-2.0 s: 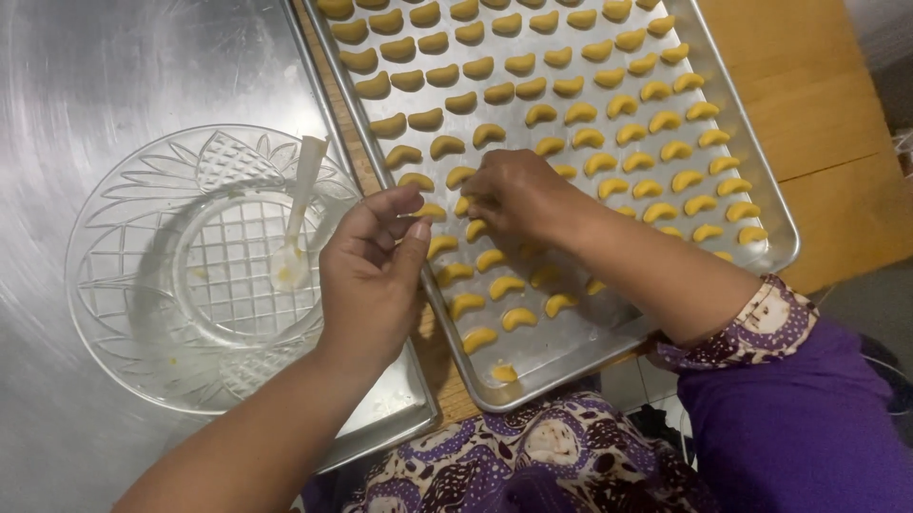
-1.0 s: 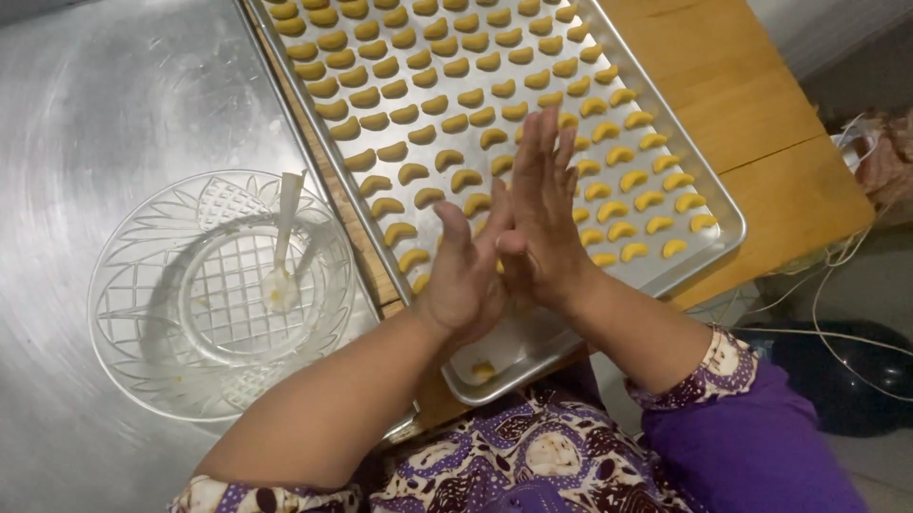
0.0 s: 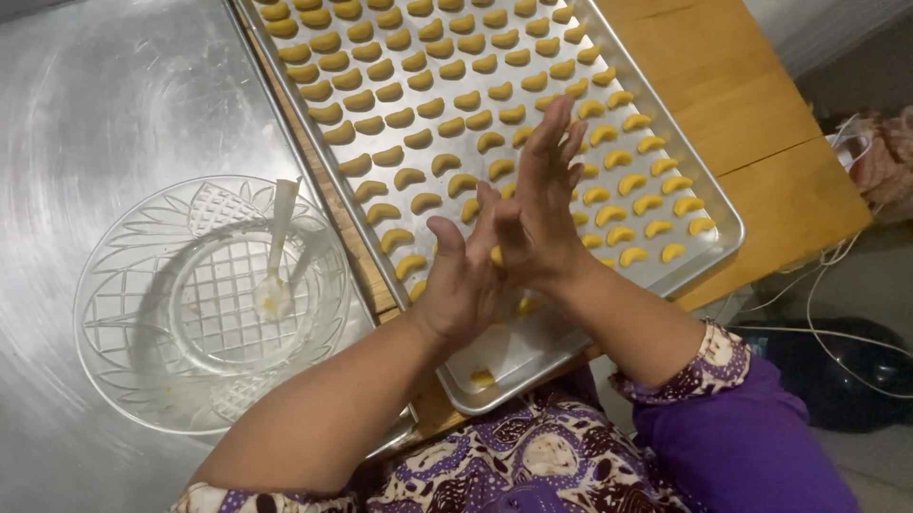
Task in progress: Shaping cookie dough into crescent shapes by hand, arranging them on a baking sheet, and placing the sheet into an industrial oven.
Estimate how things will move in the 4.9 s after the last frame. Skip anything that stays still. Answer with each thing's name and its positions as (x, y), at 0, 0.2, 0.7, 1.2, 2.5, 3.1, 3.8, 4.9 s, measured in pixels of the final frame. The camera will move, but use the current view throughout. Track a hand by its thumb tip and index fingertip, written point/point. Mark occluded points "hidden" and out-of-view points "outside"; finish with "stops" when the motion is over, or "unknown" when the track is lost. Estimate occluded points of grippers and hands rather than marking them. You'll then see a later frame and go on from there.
yellow dough crescent: (496, 255) (491, 255) (480, 255) (481, 258) (431, 225) stops
small yellow dough scrap: (482, 378) (482, 378) (482, 378) (482, 378) (482, 378) (482, 378) (496, 349) hidden
left hand: (425, 302)/(503, 178) (436, 307)/(493, 188) (412, 206)/(534, 210) (396, 210)/(492, 185) (391, 158)/(404, 137) (424, 176)/(438, 159) (491, 353)/(485, 332) (476, 391)/(486, 386)
right hand: (480, 205)/(542, 118) (463, 207)/(530, 135) (478, 240)/(522, 113) (473, 274)/(474, 238) (443, 232)/(435, 219) (466, 270)/(458, 266) (500, 354)/(488, 343) (459, 245)/(457, 236)

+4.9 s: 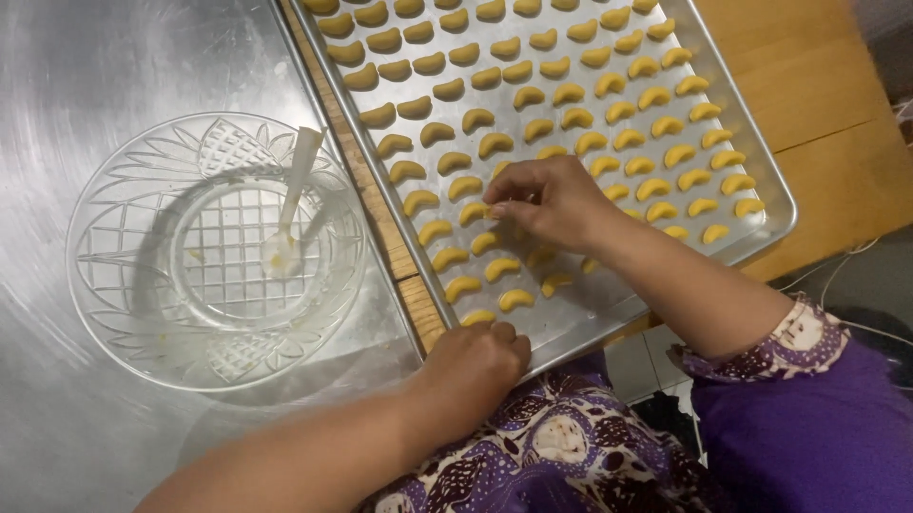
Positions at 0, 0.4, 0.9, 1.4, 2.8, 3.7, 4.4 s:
yellow dough crescent: (475, 214) (463, 217) (483, 206) (617, 270) hidden hidden hidden
left hand: (497, 364)/(508, 360) (507, 358)/(502, 360) (468, 206)/(449, 159) (512, 136)/(623, 144) (487, 188)/(595, 158) (490, 195)/(620, 146) (473, 192)/(629, 150)
right hand: (491, 211)/(489, 201) (477, 219)/(486, 218) (479, 211)/(480, 194) (649, 239)/(576, 141) (549, 323)/(601, 168) (507, 265)/(599, 133) (528, 220)/(631, 71)

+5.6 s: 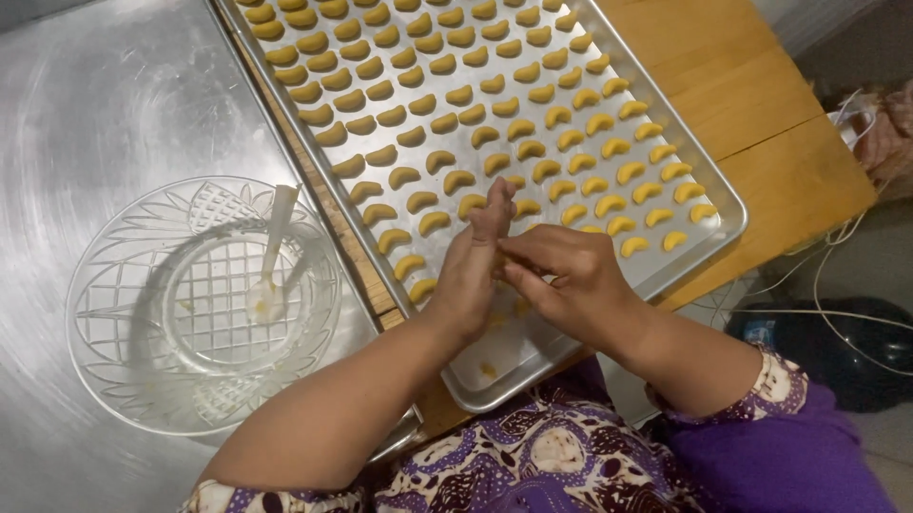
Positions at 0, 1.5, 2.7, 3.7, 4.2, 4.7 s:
yellow dough crescent: (501, 259) (447, 242) stops
small yellow dough scrap: (488, 370) (488, 370) hidden hidden (599, 330) hidden
left hand: (476, 208)/(503, 180) (419, 281)/(416, 273) (432, 298)/(434, 282) (545, 332)/(552, 327) (544, 354)/(550, 365) (515, 371)/(525, 364)
right hand: (499, 260)/(492, 245) (458, 245)/(458, 235) (490, 370)/(492, 376) (569, 324)/(558, 298) (604, 333)/(590, 328) (700, 248)/(688, 232)

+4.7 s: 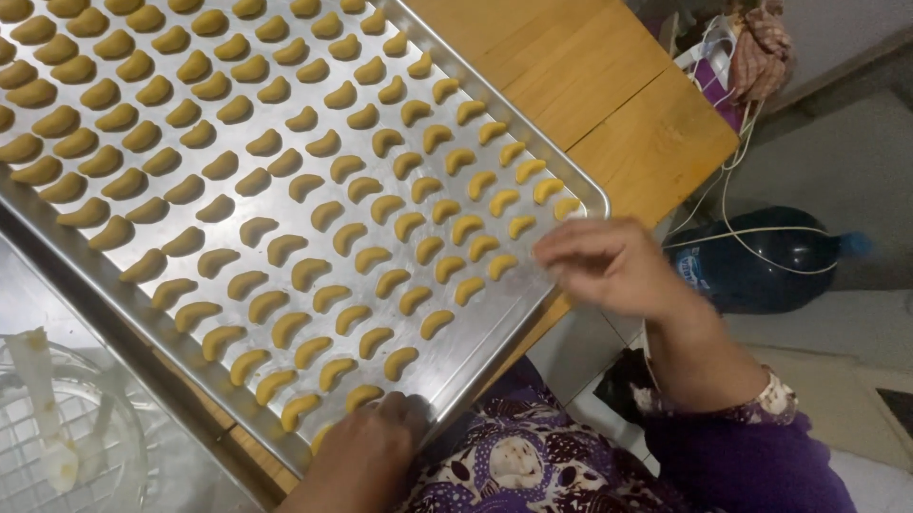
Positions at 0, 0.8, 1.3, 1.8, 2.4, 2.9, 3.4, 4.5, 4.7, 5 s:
yellow dough crescent: (566, 208) (563, 210) (415, 348) hidden hidden hidden (386, 369) (547, 279) (567, 268) (575, 208)
left hand: (404, 441)/(417, 427) (393, 439)/(425, 404) (361, 269)/(460, 243) (296, 302)/(448, 281) (314, 312)/(429, 245) (321, 319)/(439, 242) (330, 290)/(451, 245) (556, 264)/(531, 227) (576, 235)/(530, 204) (546, 205)/(544, 202)
right hand: (552, 273)/(535, 261) (567, 216)/(565, 205) (436, 398)/(420, 330) (388, 405)/(375, 219) (387, 449)/(378, 297) (388, 390)/(452, 219) (378, 417)/(402, 272) (561, 300)/(541, 293) (572, 268)/(565, 249) (570, 211)/(576, 198)

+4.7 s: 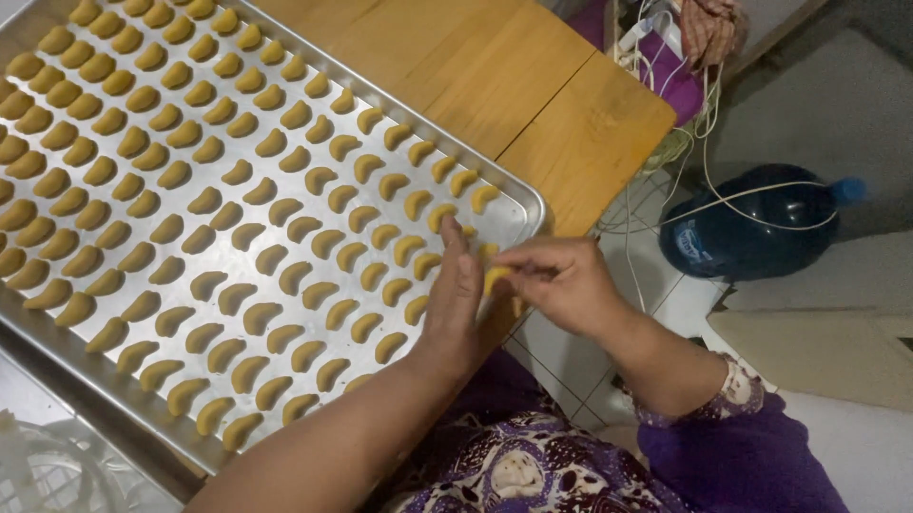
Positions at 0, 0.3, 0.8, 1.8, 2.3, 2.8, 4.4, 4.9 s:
yellow dough crescent: (494, 278) (508, 215) stops
yellow dough crescent: hidden hidden hidden (350, 432) (316, 387) hidden hidden hidden
left hand: (473, 250)/(449, 221) (458, 221)/(466, 216) (437, 245)/(446, 241) (259, 334)/(307, 338) (259, 339)/(368, 319) (297, 316)/(413, 301) (393, 318)/(420, 223) (335, 293)/(410, 217)
right hand: (503, 276)/(490, 259) (506, 218)/(509, 204) (511, 230)/(509, 214) (359, 441)/(363, 425) (314, 418)/(303, 414) (321, 467)/(277, 300) (417, 339)/(430, 195) (389, 380)/(390, 235)

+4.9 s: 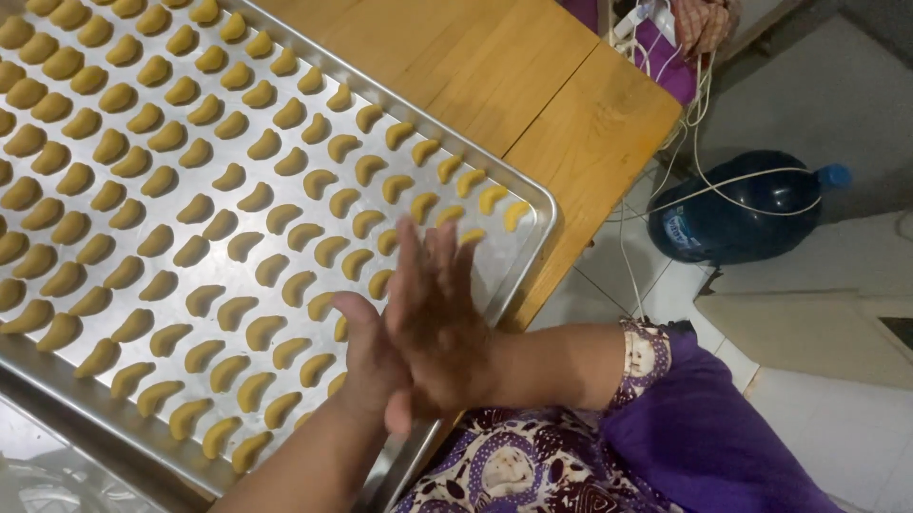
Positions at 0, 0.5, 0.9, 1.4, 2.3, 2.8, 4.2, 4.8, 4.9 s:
yellow dough crescent: hidden (416, 323) (435, 339) (457, 336) (489, 256) (491, 255) (448, 288) (415, 372) (415, 372)
left hand: (361, 322)/(429, 231) (320, 276)/(445, 236) (378, 301)/(415, 233) (422, 323)/(424, 260) (498, 317)/(477, 271) (504, 318)/(482, 269) (345, 360)/(366, 314) outside outside
right hand: (422, 411)/(417, 257) (427, 346)/(431, 288) (439, 344)/(425, 325) (461, 331)/(448, 319) (499, 257)/(488, 240) (505, 252)/(496, 241) (463, 292)/(459, 284) (295, 451)/(264, 471) (268, 490)/outside

